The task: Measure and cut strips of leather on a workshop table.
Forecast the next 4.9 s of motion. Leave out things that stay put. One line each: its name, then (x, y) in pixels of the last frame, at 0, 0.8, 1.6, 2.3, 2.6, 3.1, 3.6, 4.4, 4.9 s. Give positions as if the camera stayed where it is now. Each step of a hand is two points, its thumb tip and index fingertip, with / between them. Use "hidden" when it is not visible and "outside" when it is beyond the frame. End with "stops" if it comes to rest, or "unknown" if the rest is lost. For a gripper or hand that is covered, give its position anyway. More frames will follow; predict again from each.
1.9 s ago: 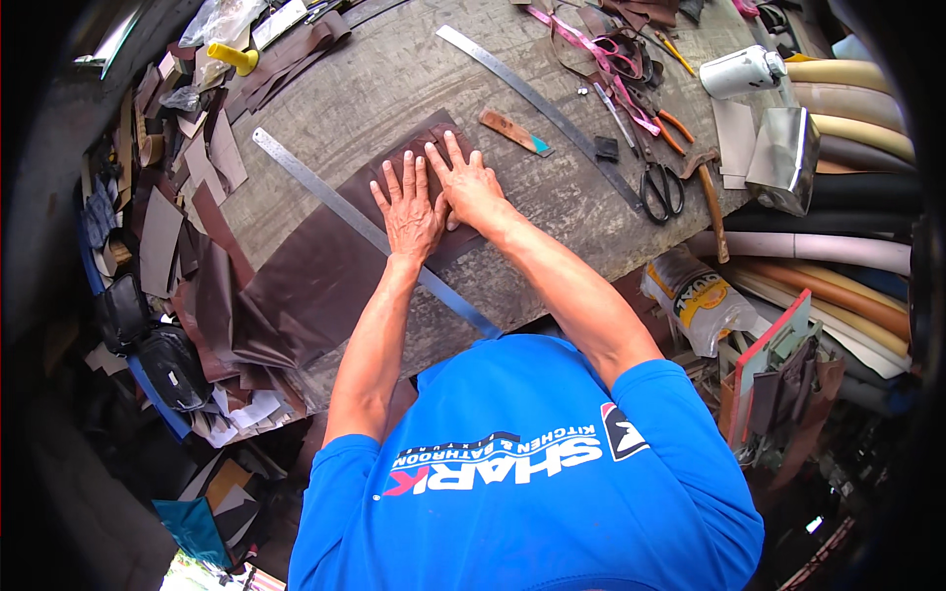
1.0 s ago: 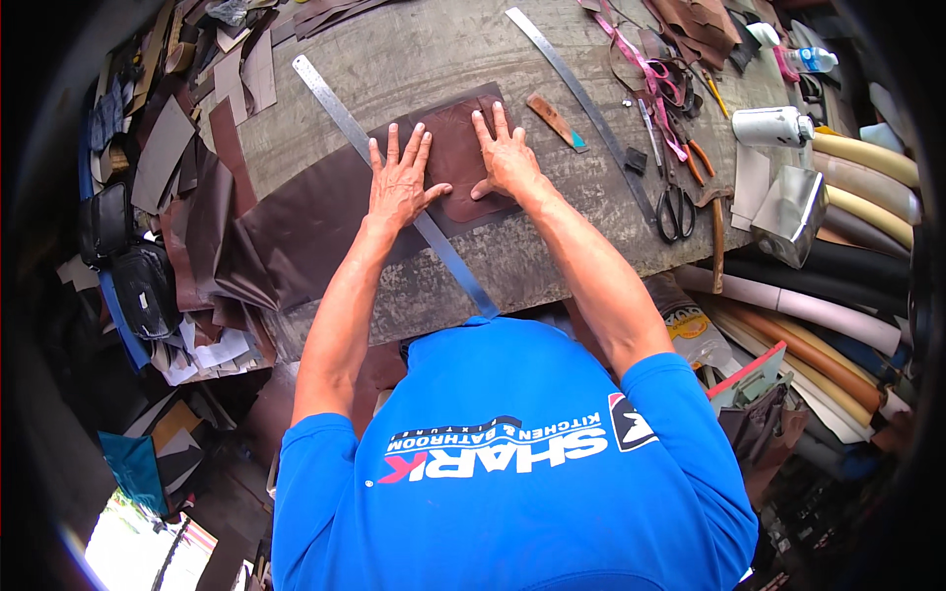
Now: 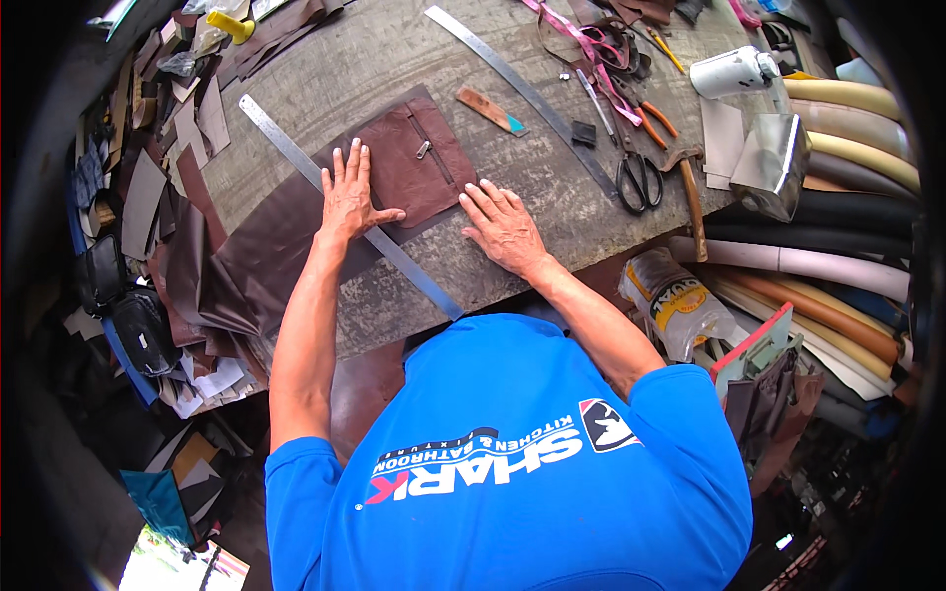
long steel ruler with hanging hole: (349, 204) (352, 202) (369, 204) stops
right hand: (469, 232)/(467, 197) (422, 280)/(422, 257) (437, 283)/(440, 270) (413, 198)/(373, 148) (413, 200)/(372, 147) (412, 200)/(371, 146) (412, 198)/(370, 145) (412, 200)/(371, 147) (407, 199)/(377, 157)

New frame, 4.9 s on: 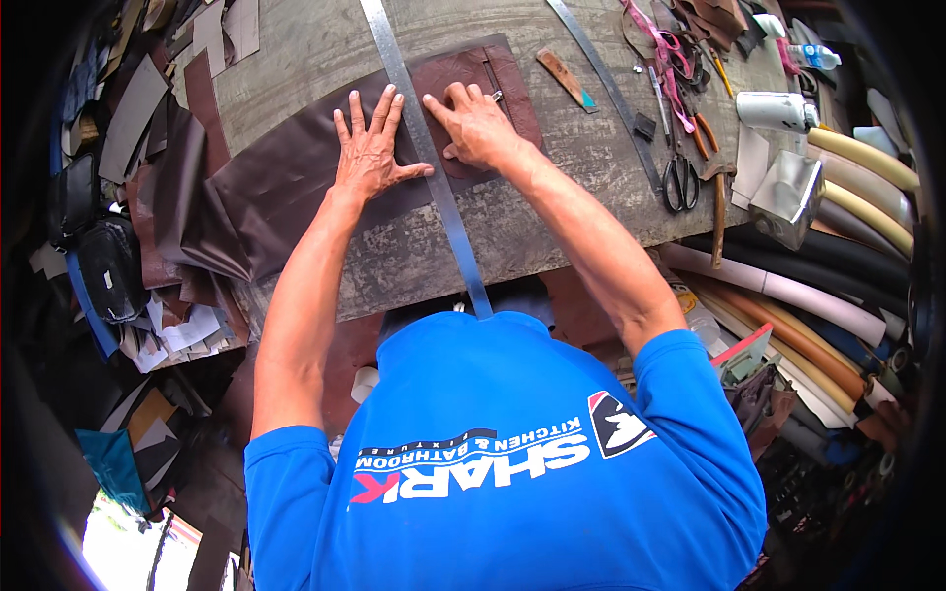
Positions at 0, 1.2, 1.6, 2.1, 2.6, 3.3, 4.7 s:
reddish-brown leather panel with zipper: (473, 112) (473, 112) (473, 112) (473, 112) (473, 112) (473, 112) (501, 145)
flat leather knife with teal end: (566, 80) (556, 88) (458, 175) (502, 120) (444, 55) (434, 53) (586, 198)
left hand: (431, 174)/(402, 94) (437, 171)/(433, 96) (435, 175)/(409, 95) (437, 176)/(409, 95) (442, 172)/(414, 94) (445, 181)/(416, 92) (469, 95)/(433, 44)
right hand: (451, 148)/(430, 97) (517, 74)/(523, 81) (468, 173)/(463, 142) (466, 126)/(471, 108) (431, 48)/(428, 52) (421, 51)/(426, 59) (580, 205)/(589, 181)

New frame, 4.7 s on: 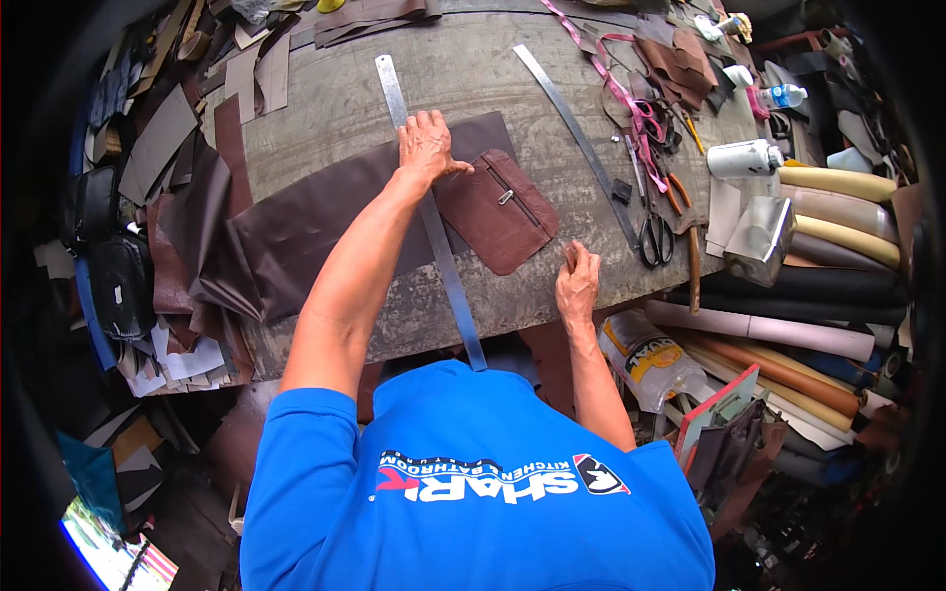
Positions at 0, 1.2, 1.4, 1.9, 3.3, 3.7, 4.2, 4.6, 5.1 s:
long steel ruler with hanging hole: (430, 211) (430, 211) (430, 211) (430, 178) (510, 128) stops
reddish-brown leather panel with zipper: (495, 211) (496, 101) stops
flat leather knife with teal end: (571, 259) (562, 260) (495, 304) (495, 289) (557, 230) (555, 227) (555, 228) (556, 227) (458, 221)
small dark brown lining piece: (476, 145) (492, 60) stops
left hand: (468, 165)/(439, 116) (425, 79)/(404, 40) (368, 232)/(348, 198) (336, 251)/(308, 226) (403, 243)/(377, 214) (404, 243)/(376, 214) (402, 241)/(374, 213) (364, 249)/(339, 235) (250, 225)/(245, 217)
right hand: (565, 265)/(573, 243) (565, 255)/(578, 238) (489, 296)/(507, 270) (479, 299)/(495, 276) (559, 233)/(562, 207) (557, 233)/(562, 210) (555, 231)/(562, 209) (558, 229)/(564, 209) (456, 218)/(458, 199)

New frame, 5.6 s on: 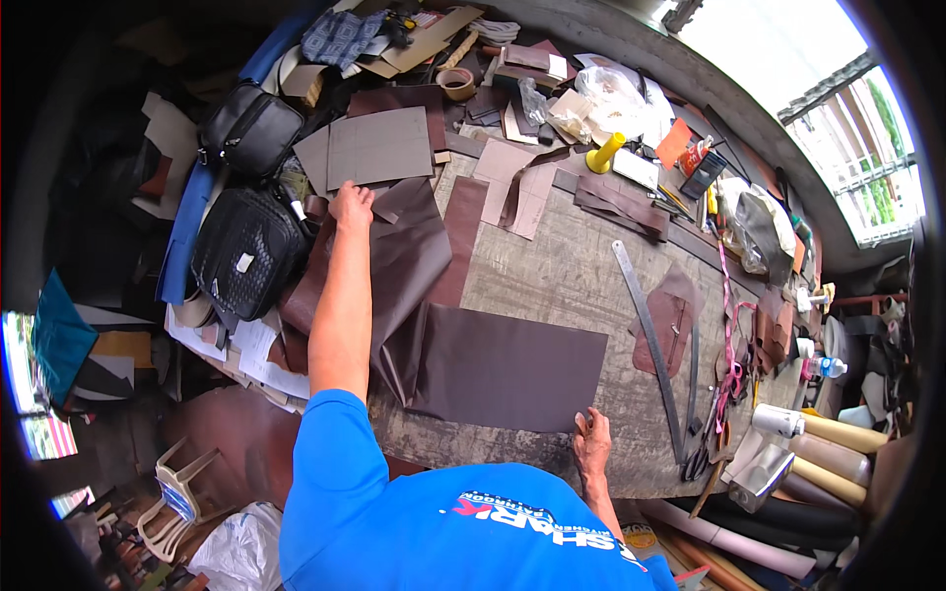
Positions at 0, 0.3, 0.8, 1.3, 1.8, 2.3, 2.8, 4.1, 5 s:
flat leather knife with teal end: (582, 426) (593, 427) (600, 435) (599, 439) (594, 432) (582, 411) (596, 423) (564, 451) (562, 449)
gray square cardboard pattern: (378, 146) (381, 142) (381, 140) (358, 108) (562, 371) stops
left hand: (353, 177)/(354, 185) (349, 168)/(350, 174) (368, 162)/(369, 167) (346, 151)/(348, 142) (513, 339)/(518, 330) (512, 342)/(501, 330) (505, 341)/(493, 330) (499, 341)/(487, 331) (503, 344)/(494, 335)
right hand: (582, 420)/(591, 410) (592, 422)/(599, 416) (597, 430)/(604, 422) (597, 431)/(603, 424) (586, 419)/(583, 411) (573, 411)/(578, 411) (592, 421)/(597, 420) (564, 449)/(570, 425) (563, 449)/(569, 425)

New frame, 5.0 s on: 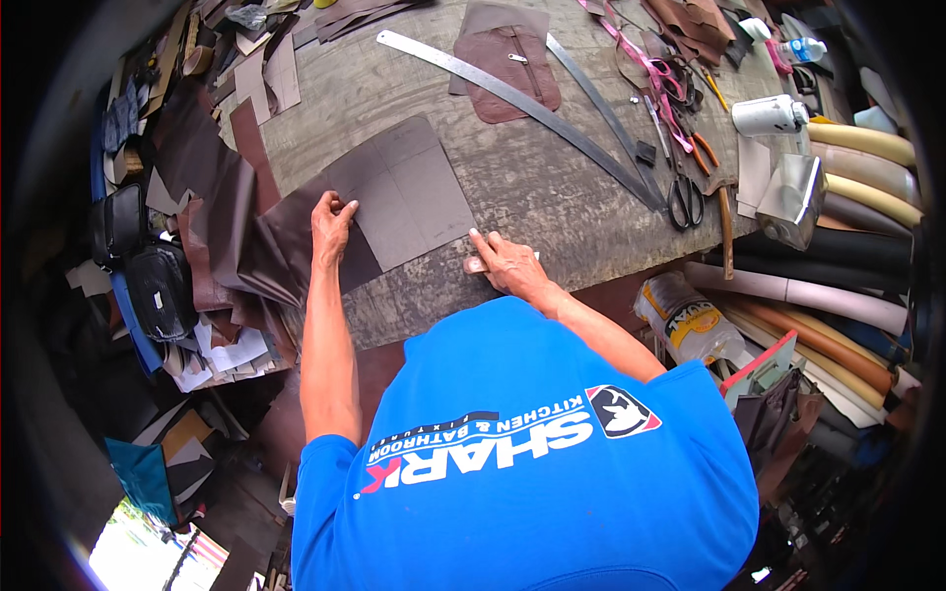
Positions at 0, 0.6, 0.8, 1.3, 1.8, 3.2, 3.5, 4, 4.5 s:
long steel ruler with hanging hole: (532, 108) (532, 108) (532, 108) (518, 95) (517, 97) (503, 147) (498, 160) stops
flat leather knife with teal end: (489, 263) (488, 265) (488, 264) (612, 165) (612, 163) (551, 248) (491, 251) (485, 265) (490, 263)
left hand: (358, 202)/(348, 199) (357, 199)/(347, 200) (358, 200)/(343, 198) (362, 199)/(347, 174) (370, 201)/(350, 174) (371, 185)/(356, 156) (365, 190)/(350, 161) (359, 202)/(345, 173) (362, 202)/(347, 173)
right hand: (492, 262)/(477, 233) (492, 263)/(477, 234) (491, 263)/(476, 234) (606, 166)/(618, 148) (603, 166)/(616, 153) (540, 248)/(552, 234) (494, 250)/(499, 220) (483, 255)/(491, 235) (484, 253)/(493, 232)

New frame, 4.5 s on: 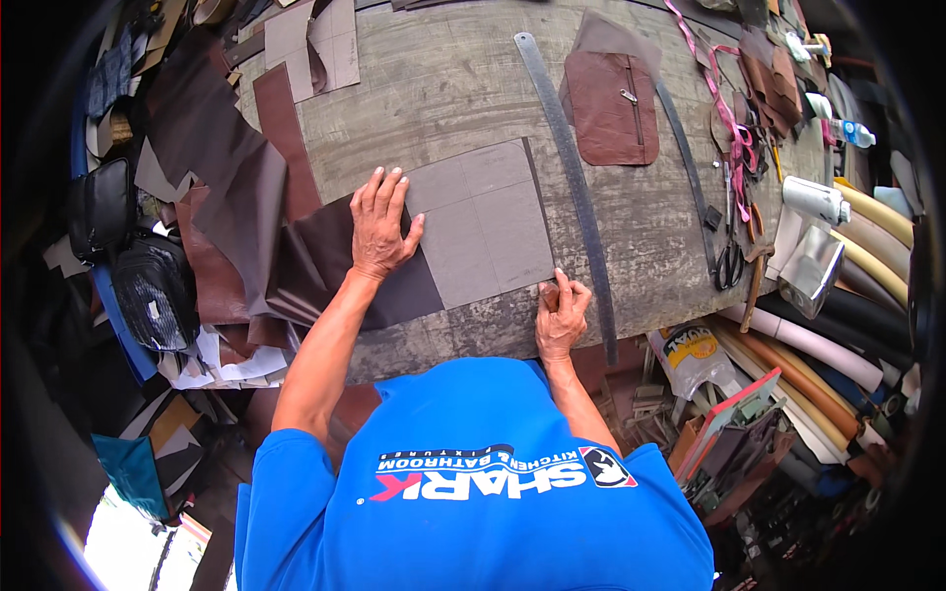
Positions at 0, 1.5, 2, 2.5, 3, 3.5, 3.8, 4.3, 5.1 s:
long steel ruler with hanging hole: (576, 185) (576, 185) (576, 185) (576, 185) (576, 185) (576, 185) (571, 195) (556, 234) (524, 239)
flat leather knife with teal end: (550, 300) (559, 303) (537, 300) (537, 300) (542, 302) (553, 301) (603, 317) (590, 346) (567, 360)
left hand: (420, 216)/(407, 180) (420, 224)/(409, 196) (419, 229)/(408, 198) (419, 228)/(408, 197) (423, 230)/(413, 198) (423, 233)/(413, 201) (476, 203)/(475, 167) (498, 194)/(498, 160) (512, 195)/(503, 155)
right hand: (544, 287)/(559, 270) (567, 304)/(574, 276) (539, 295)/(544, 268) (543, 298)/(544, 269) (544, 299)/(546, 271) (564, 299)/(570, 270) (598, 318)/(620, 295) (580, 344)/(581, 340) (559, 360)/(560, 354)

